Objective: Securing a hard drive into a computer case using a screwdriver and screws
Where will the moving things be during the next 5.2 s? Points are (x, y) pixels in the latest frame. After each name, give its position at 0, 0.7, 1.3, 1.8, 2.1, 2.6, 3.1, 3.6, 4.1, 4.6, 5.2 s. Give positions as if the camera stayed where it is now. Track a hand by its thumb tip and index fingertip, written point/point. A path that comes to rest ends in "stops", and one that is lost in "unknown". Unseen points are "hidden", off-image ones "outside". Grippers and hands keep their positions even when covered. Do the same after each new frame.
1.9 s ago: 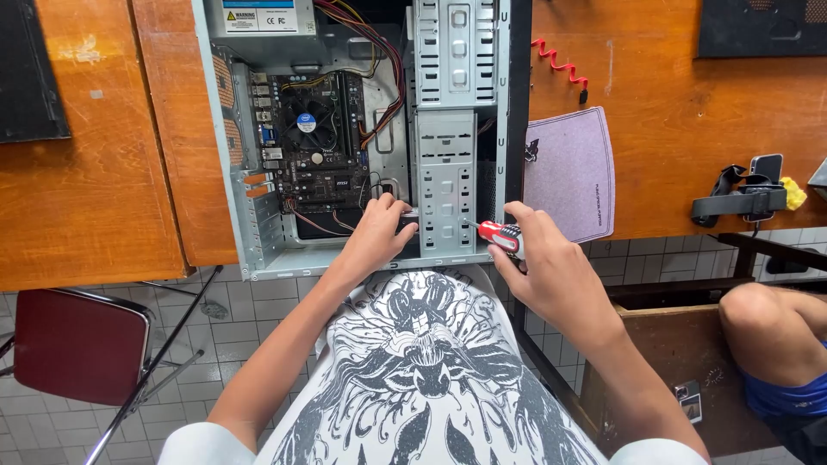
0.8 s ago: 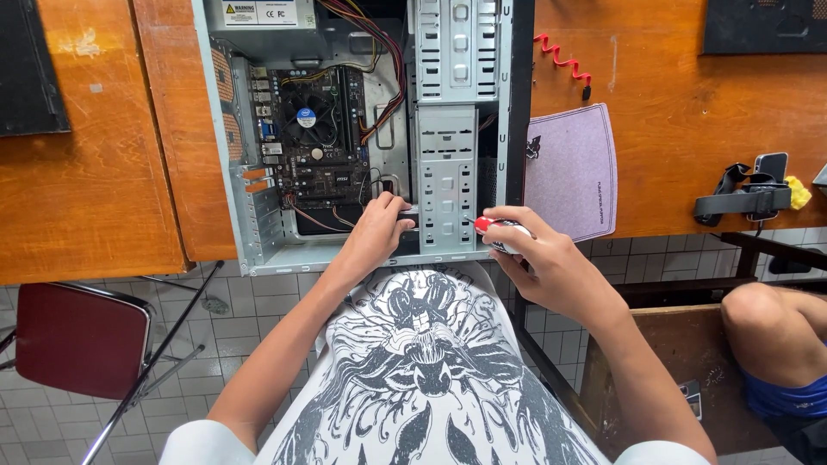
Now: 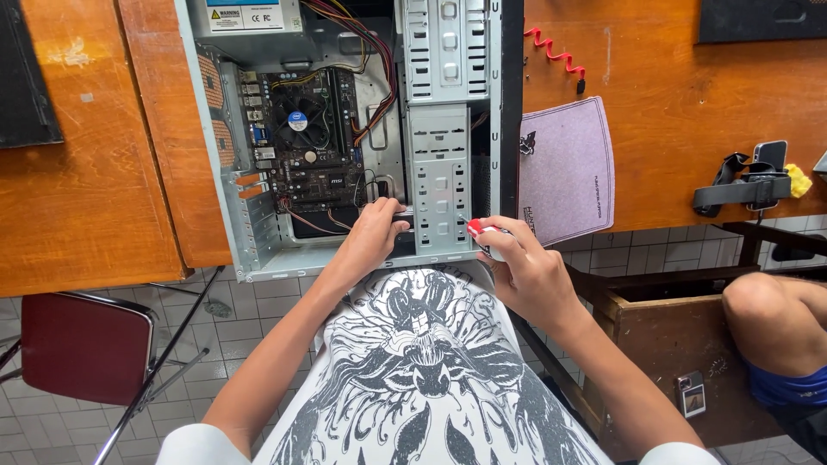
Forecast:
red stars-and-stripes screwdriver: (487, 234) (600, 80) (564, 71) (634, 98) (596, 150) (537, 164) (520, 172) (490, 214) (455, 237) (442, 239) (440, 243)
small metal screw: hidden hidden (530, 65) (561, 71) (487, 129) (424, 151) (412, 153) (415, 200) (417, 228) stops
left hand: (408, 223)/(402, 214) (419, 225)/(409, 208) (420, 225)/(409, 208) (411, 185)/(414, 172) (457, 158)/(458, 125) (415, 153)/(424, 139) (402, 159)/(415, 145) (419, 202)/(409, 161) (414, 233)/(413, 208) (415, 230)/(413, 201) (422, 226)/(420, 218)
right hand: (482, 253)/(477, 243) (597, 88)/(625, 77) (559, 76)/(578, 62) (638, 100)/(670, 93) (621, 159)/(662, 148) (563, 171)/(600, 158) (542, 185)/(582, 169) (490, 233)/(517, 216) (450, 253)/(450, 237) (441, 255)/(436, 238) (440, 268)/(432, 234)

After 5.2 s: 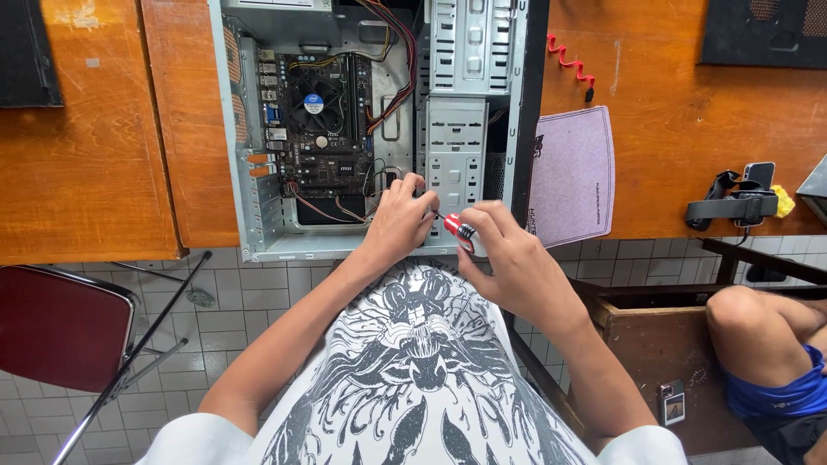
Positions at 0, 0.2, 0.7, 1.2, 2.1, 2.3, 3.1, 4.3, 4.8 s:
left hand: (429, 217)/(429, 209) (429, 216)/(430, 209) (430, 216)/(435, 190) (417, 222)/(419, 194) (418, 227)/(414, 200) (417, 227)/(412, 200) (417, 227)/(413, 201) (433, 222)/(424, 201) (436, 222)/(415, 198)
right hand: (456, 254)/(453, 219) (454, 259)/(455, 214) (463, 249)/(459, 215) (459, 256)/(454, 216) (461, 245)/(461, 222) (465, 249)/(457, 223) (452, 237)/(461, 215) (458, 245)/(458, 223) (456, 243)/(455, 210)

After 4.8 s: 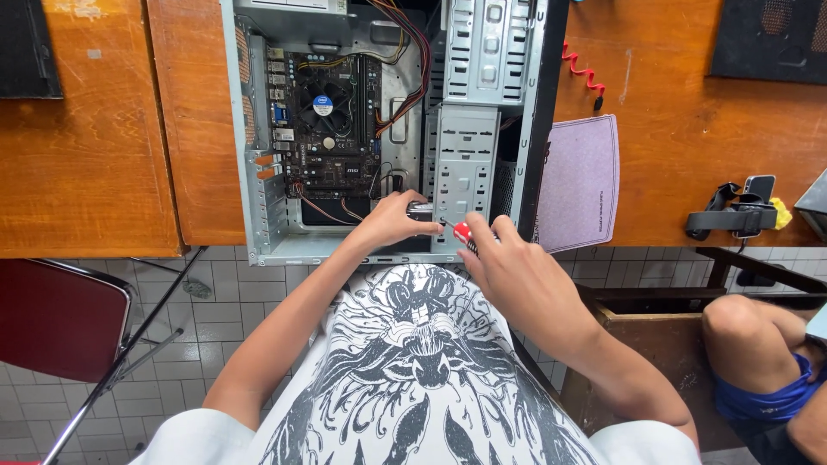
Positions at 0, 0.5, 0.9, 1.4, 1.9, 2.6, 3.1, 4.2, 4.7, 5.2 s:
red stars-and-stripes screwdriver: (465, 234) (464, 236) (468, 236) (465, 236) (468, 241) (514, 230) (638, 118) (632, 141) (634, 195) (594, 214)
small metal screw: hidden hidden hidden hidden hidden hidden hidden (594, 68) (570, 133) (520, 195)
left hand: (444, 229)/(422, 202) (445, 234)/(418, 200) (443, 233)/(417, 204) (442, 231)/(413, 200) (445, 232)/(414, 203) (434, 214)/(432, 213) (432, 221)/(430, 222) (494, 172)/(495, 160) (582, 147)/(581, 108) (439, 136)/(439, 153)
right hand: (468, 256)/(467, 223) (472, 262)/(466, 240) (471, 263)/(469, 232) (467, 257)/(469, 233) (474, 270)/(466, 232) (514, 249)/(520, 222) (634, 138)/(656, 127) (631, 168)/(661, 152) (631, 224)/(679, 216) (592, 236)/(635, 218)

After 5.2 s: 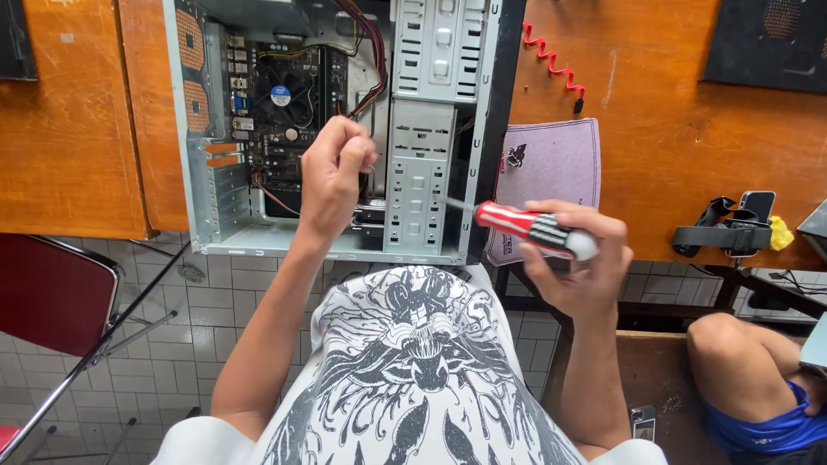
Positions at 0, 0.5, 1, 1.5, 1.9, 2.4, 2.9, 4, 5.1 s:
red stars-and-stripes screwdriver: (517, 222) (430, 229) (419, 231) (389, 239) (382, 245) (382, 244) (401, 241) (409, 229) (392, 244)
small metal screw: (442, 198) (382, 222) (376, 223) (368, 223) (359, 222) (364, 219) hidden hidden hidden
left hand: (365, 133)/(371, 151) (356, 193)/(362, 212) (368, 210)/(355, 204) (370, 204)/(356, 204) (376, 183)/(380, 191) (422, 172)/(422, 177) (408, 226)/(443, 213) (404, 246)/(414, 239) (399, 223)/(395, 212)
right hand: (515, 245)/(557, 229) (434, 242)/(447, 220) (422, 244)/(432, 222) (394, 260)/(388, 238) (382, 268)/(378, 237) (373, 289)/(372, 267) (400, 265)/(384, 244) (401, 251)/(412, 213) (394, 267)/(397, 234)

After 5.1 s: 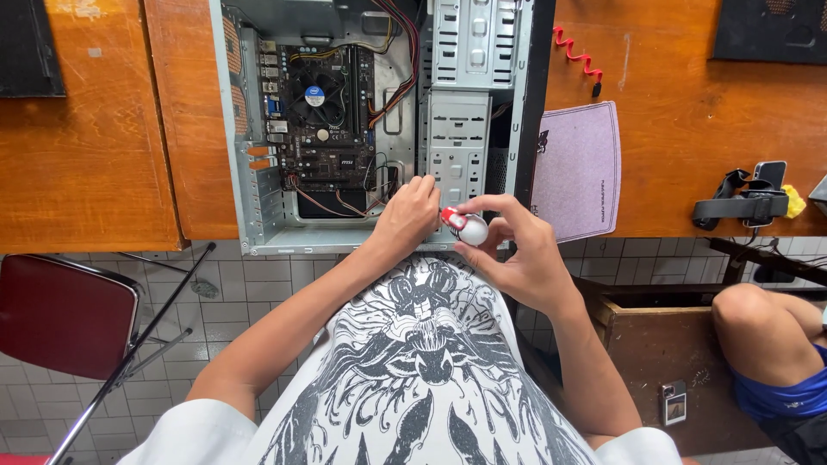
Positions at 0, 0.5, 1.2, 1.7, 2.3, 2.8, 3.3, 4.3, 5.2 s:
red stars-and-stripes screwdriver: (459, 222) (461, 219) (463, 216) (460, 214) (459, 217) (484, 212) (495, 211) (478, 212) (467, 221)
left hand: (432, 214)/(429, 202) (430, 211)/(427, 204) (436, 220)/(424, 183) (446, 224)/(433, 188) (442, 220)/(428, 189) (429, 214)/(431, 198) (427, 205)/(428, 207) (441, 219)/(426, 183) (438, 215)/(429, 191)
right hand: (460, 245)/(464, 212) (459, 233)/(465, 203) (463, 236)/(462, 200) (466, 246)/(464, 191) (471, 239)/(458, 214) (488, 226)/(485, 205) (499, 223)/(499, 203) (483, 226)/(490, 203) (465, 243)/(461, 213)

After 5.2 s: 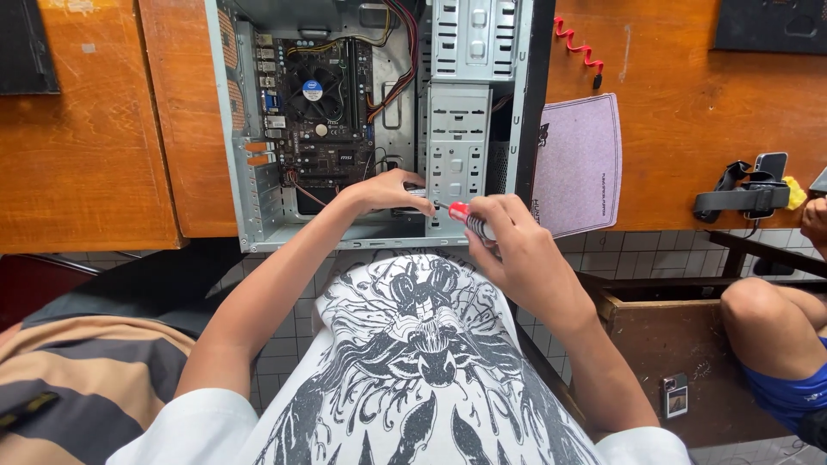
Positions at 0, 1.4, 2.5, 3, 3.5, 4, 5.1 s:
red stars-and-stripes screwdriver: (467, 216) (462, 213) (471, 208) (472, 208) (466, 205) (470, 205) (472, 199)
left hand: (437, 210)/(428, 187) (445, 196)/(429, 185) (447, 195)/(429, 187) (446, 194)/(429, 186) (447, 199)/(429, 186) (441, 216)/(429, 187) (444, 211)/(429, 187)
right hand: (465, 237)/(461, 207) (458, 240)/(460, 208) (476, 222)/(461, 181) (480, 230)/(470, 182) (469, 225)/(461, 203) (474, 219)/(470, 203) (478, 210)/(475, 194)

